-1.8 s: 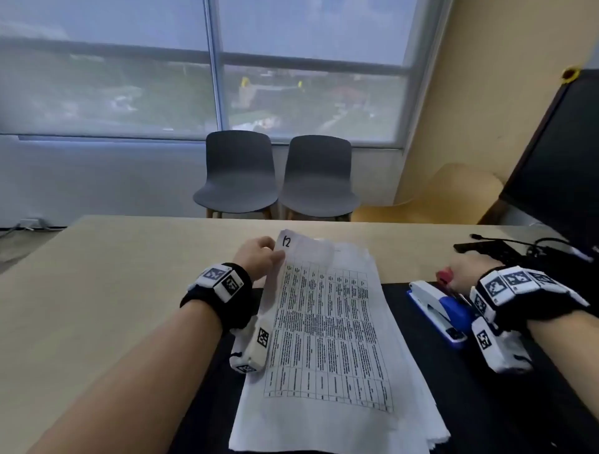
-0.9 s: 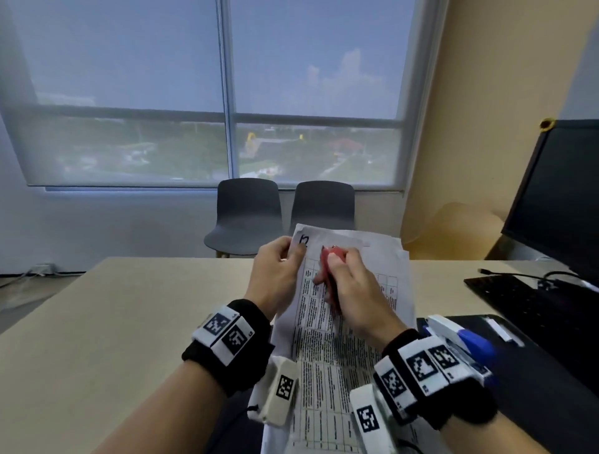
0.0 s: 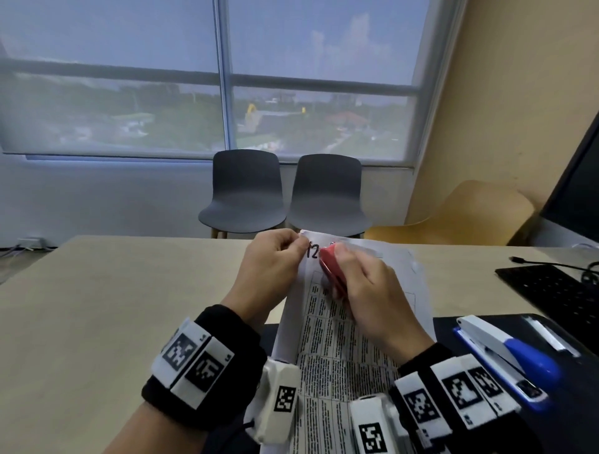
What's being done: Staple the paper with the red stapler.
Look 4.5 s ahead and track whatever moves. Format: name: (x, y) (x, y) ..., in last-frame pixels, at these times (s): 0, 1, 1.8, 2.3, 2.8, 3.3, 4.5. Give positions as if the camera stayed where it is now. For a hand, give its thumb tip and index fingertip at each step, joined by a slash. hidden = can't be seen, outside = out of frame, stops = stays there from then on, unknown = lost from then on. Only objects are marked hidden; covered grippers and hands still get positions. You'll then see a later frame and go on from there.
stack of printed paper: (332, 354) (339, 343) (334, 339) (337, 343) (334, 347) (340, 350) (370, 371)
red stapler: (331, 268) (339, 261) (343, 254) (338, 256) (339, 265) (357, 257) (440, 319)
left hand: (307, 233)/(307, 261) (320, 223)/(308, 253) (314, 219)/(316, 246) (331, 196)/(306, 241) (318, 204)/(312, 262) (319, 214)/(326, 266) (313, 221)/(319, 259)
right hand: (338, 241)/(325, 278) (348, 228)/(324, 265) (359, 225)/(328, 270) (350, 221)/(322, 271) (343, 214)/(315, 268) (336, 224)/(324, 269) (433, 319)/(449, 329)

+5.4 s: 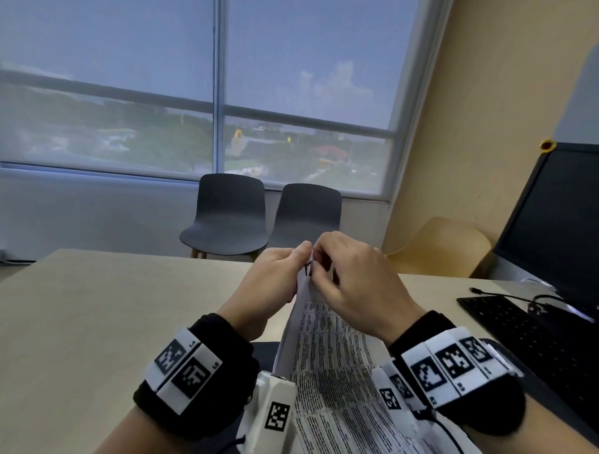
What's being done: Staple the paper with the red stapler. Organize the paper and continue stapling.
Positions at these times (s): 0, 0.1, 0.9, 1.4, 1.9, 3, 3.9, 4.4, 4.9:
stack of printed paper: (332, 365) (332, 366) (337, 374) (328, 371) (342, 394) (337, 381) (299, 372) (306, 353) (295, 343)
red stapler: hidden hidden hidden hidden hidden (432, 373) (410, 356) (396, 246) (361, 254)
left hand: (310, 239)/(318, 284) (310, 240)/(311, 279) (310, 238)/(314, 274) (320, 240)/(316, 282) (312, 249)/(313, 286) (280, 227)/(277, 261) (257, 222)/(258, 252) (252, 208)/(262, 235) (233, 226)/(212, 222)
right hand: (311, 261)/(318, 266) (310, 262)/(316, 265) (310, 272)/(318, 271) (320, 264)/(320, 275) (314, 275)/(313, 279) (405, 326)/(408, 336) (405, 362)/(423, 360) (385, 221)/(396, 225) (328, 258)/(342, 253)

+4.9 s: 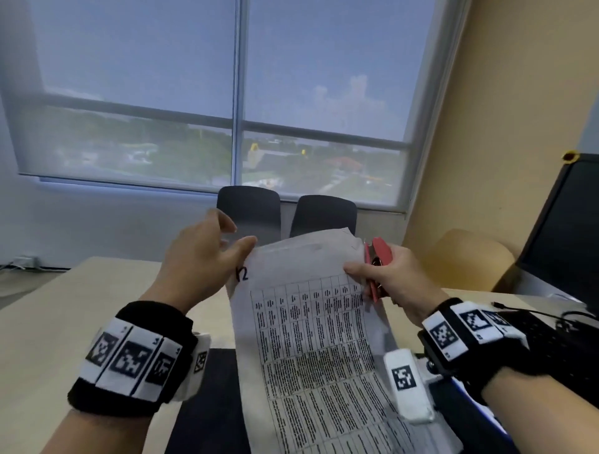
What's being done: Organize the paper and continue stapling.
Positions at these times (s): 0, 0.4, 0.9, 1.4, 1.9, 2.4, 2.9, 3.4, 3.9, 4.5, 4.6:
stack of printed paper: (314, 351) (295, 351) (293, 355) (297, 350) (300, 355) (305, 358) (296, 360) (299, 362) (313, 365) (314, 370) (311, 372)
red stapler: (378, 265) (351, 268) (311, 282) (323, 276) (319, 280) (328, 278) (325, 282) (338, 275) (345, 305) (342, 280) (333, 281)
left hand: (256, 237)/(237, 233) (280, 261)/(275, 271) (287, 255)/(287, 269) (304, 250)/(297, 267) (306, 253)/(298, 271) (317, 255)/(311, 267) (313, 248)/(308, 264) (317, 247)/(314, 265) (317, 252)/(319, 266) (320, 256)/(329, 266) (313, 257)/(323, 265)
right hand: (345, 268)/(359, 264) (319, 275)/(333, 257) (289, 281)/(313, 289) (297, 273)/(316, 289) (296, 282)/(317, 293) (302, 275)/(322, 296) (306, 276)/(314, 290) (325, 262)/(316, 286) (335, 243)/(321, 293) (325, 258)/(334, 293) (316, 263)/(330, 287)

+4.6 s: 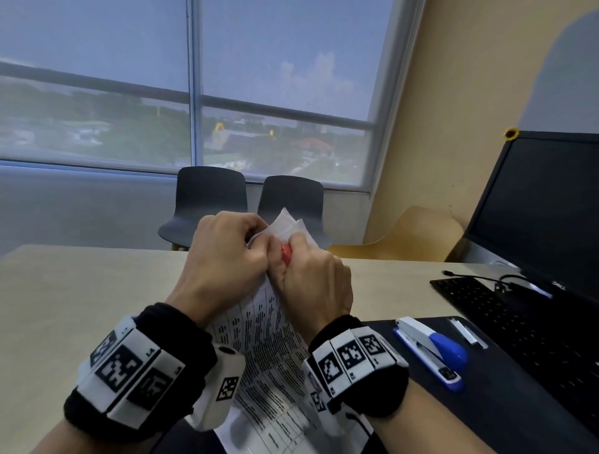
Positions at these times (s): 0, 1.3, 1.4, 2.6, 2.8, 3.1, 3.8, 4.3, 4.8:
stack of printed paper: (267, 346) (282, 338) (282, 341) (276, 347) (275, 348) (275, 346) (275, 349) (277, 345) (278, 344)
red stapler: (286, 255) (346, 258) (360, 279) hidden hidden hidden hidden hidden hidden
left hand: (267, 232)/(278, 240) (263, 229)/(266, 240) (263, 229)/(264, 241) (277, 246)/(276, 247) (291, 252)/(260, 258) (283, 245)/(277, 249) (271, 245)/(270, 246) (274, 243)/(272, 253) (272, 240)/(277, 256)
right hand: (269, 237)/(286, 262) (330, 262)/(341, 259) (348, 283)/(357, 284) (282, 243)/(287, 245) (279, 242)/(283, 247) (282, 239)/(285, 247) (274, 251)/(276, 270) (284, 258)/(288, 252) (290, 249)/(290, 257)

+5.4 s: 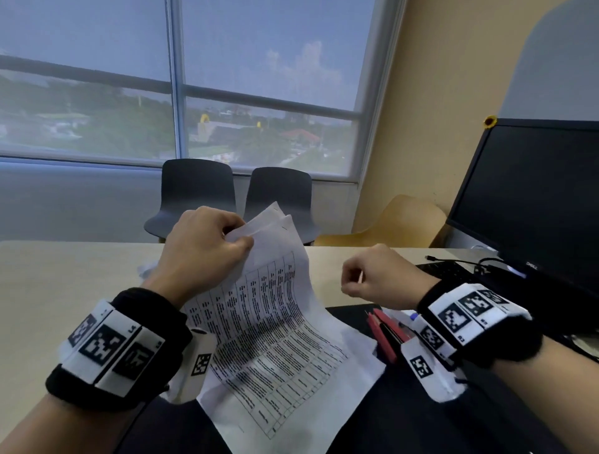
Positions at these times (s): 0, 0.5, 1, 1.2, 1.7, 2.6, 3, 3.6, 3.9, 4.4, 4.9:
red stapler: (386, 333) (386, 333) (386, 333) (386, 333) (386, 333) (386, 333) (386, 333) (384, 340) (363, 273) (294, 236) (287, 237)
left hand: (251, 232)/(255, 239) (256, 233)/(260, 241) (249, 234)/(254, 248) (250, 233)/(252, 249) (261, 233)/(255, 241) (263, 225)/(254, 245) (262, 227)/(258, 245) (261, 222)/(261, 240) (259, 222)/(260, 237) (265, 222)/(265, 238) (270, 216)/(277, 230)
right hand: (342, 284)/(345, 291) (348, 290)/(350, 289) (259, 272)/(262, 237) (264, 266)/(272, 243) (258, 263)/(254, 240) (282, 245)/(294, 238) (347, 285)/(362, 289) (378, 324)/(380, 324) (355, 278)/(370, 266) (266, 238)/(284, 233) (269, 233)/(278, 248)

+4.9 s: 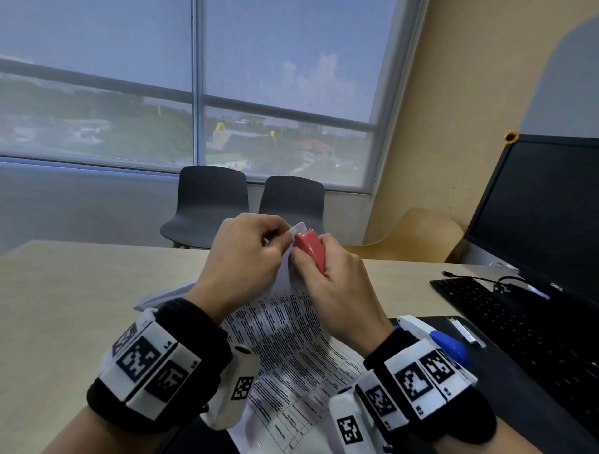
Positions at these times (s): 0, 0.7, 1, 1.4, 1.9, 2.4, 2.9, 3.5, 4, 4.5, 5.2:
stack of printed paper: (281, 346) (291, 349) (291, 350) (292, 350) (293, 355) (291, 352) (290, 350) (292, 356) (290, 355) stops
red stapler: (312, 251) (322, 248) (322, 251) (339, 269) (325, 257) (323, 279) (321, 272) (314, 273) (327, 285) (313, 288) (314, 292)
left hand: (293, 228)/(299, 242) (302, 229)/(303, 244) (303, 232)/(298, 254) (302, 236)/(297, 258) (302, 238)/(302, 249) (301, 239)/(310, 235) (298, 232)/(311, 233) (304, 236)/(314, 236) (301, 231)/(306, 241) (297, 235)/(302, 246) (292, 231)/(298, 242)
right hand: (293, 245)/(300, 260) (303, 242)/(308, 267) (307, 243)/(305, 267) (315, 240)/(311, 262) (304, 251)/(306, 268) (325, 245)/(307, 270) (322, 236)/(305, 262) (323, 231)/(300, 269) (332, 241)/(304, 267) (322, 248)/(293, 273) (324, 250)/(291, 273)

